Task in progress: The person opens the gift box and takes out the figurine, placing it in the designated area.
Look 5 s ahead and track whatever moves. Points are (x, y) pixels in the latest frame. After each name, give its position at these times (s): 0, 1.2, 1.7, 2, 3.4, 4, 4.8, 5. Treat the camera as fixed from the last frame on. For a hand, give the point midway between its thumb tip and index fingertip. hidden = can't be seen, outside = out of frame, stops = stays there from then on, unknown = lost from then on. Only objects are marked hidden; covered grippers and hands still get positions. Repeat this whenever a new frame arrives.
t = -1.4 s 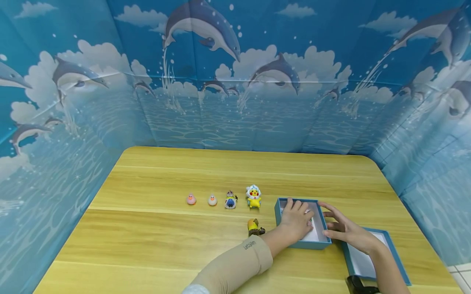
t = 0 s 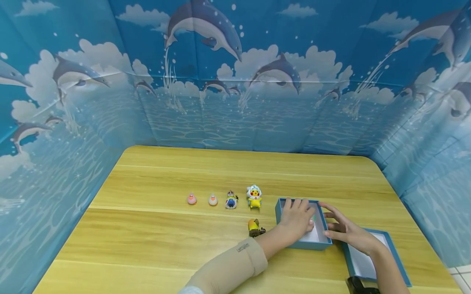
pink and green figurine: hidden (285, 220) (264, 222) (253, 222) (234, 226) stops
left hand: (321, 219) (294, 218) (274, 221) (262, 220) (243, 224) (244, 224) (258, 216) (270, 213)

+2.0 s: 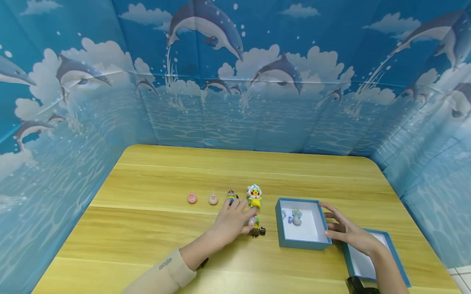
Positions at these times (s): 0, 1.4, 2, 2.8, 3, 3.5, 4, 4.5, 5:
pink and green figurine: (253, 221) (234, 225) stops
left hand: (262, 220) (244, 223) (244, 223) (259, 215) (270, 212) (297, 215) (317, 220) (320, 223) (318, 224)

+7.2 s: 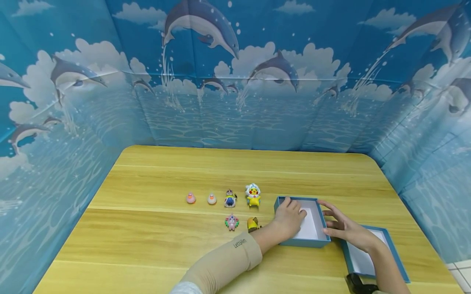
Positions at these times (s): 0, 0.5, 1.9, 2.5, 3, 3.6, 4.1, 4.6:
grey figurine with blue tail: hidden hidden (303, 207) (279, 209) (255, 213) (230, 213) (218, 217) (213, 221)
left hand: (310, 220) (310, 217) (314, 216) (288, 216) (266, 218) (242, 219) (230, 219) (224, 220)

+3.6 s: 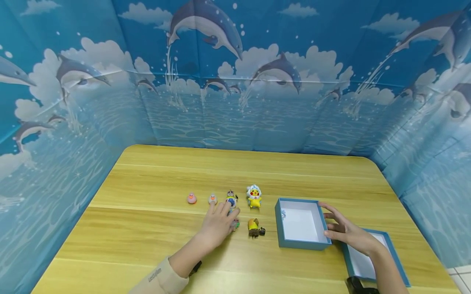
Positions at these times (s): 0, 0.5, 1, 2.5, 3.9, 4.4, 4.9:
grey figurine with blue tail: (231, 213) (219, 217) (214, 222) hidden (210, 221) stops
left hand: (243, 219) (231, 220) (225, 221) (233, 217) (302, 218) (299, 219) (302, 224)

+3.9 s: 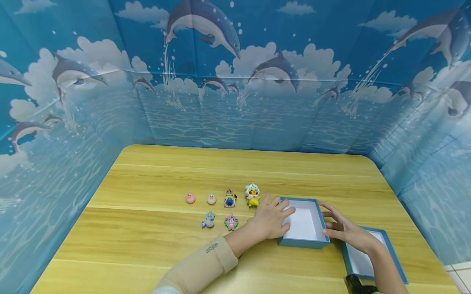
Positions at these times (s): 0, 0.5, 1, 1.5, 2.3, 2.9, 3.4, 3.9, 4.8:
left hand: (300, 216) (297, 217) (301, 223) (306, 225) (311, 227) (309, 228) (310, 230) (311, 229) (304, 219)

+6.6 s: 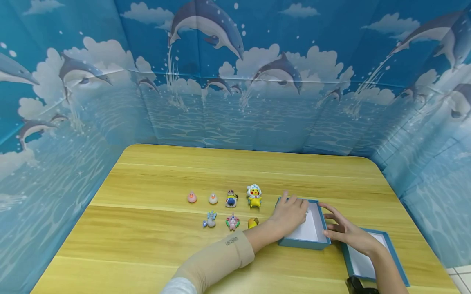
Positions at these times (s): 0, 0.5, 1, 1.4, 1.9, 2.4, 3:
small light blue and white figurine: hidden hidden (272, 202) (245, 201) (215, 202) (196, 209) (193, 214)
left hand: (313, 210) (301, 203) (277, 203) (251, 202) (223, 204) (205, 207) (200, 213)

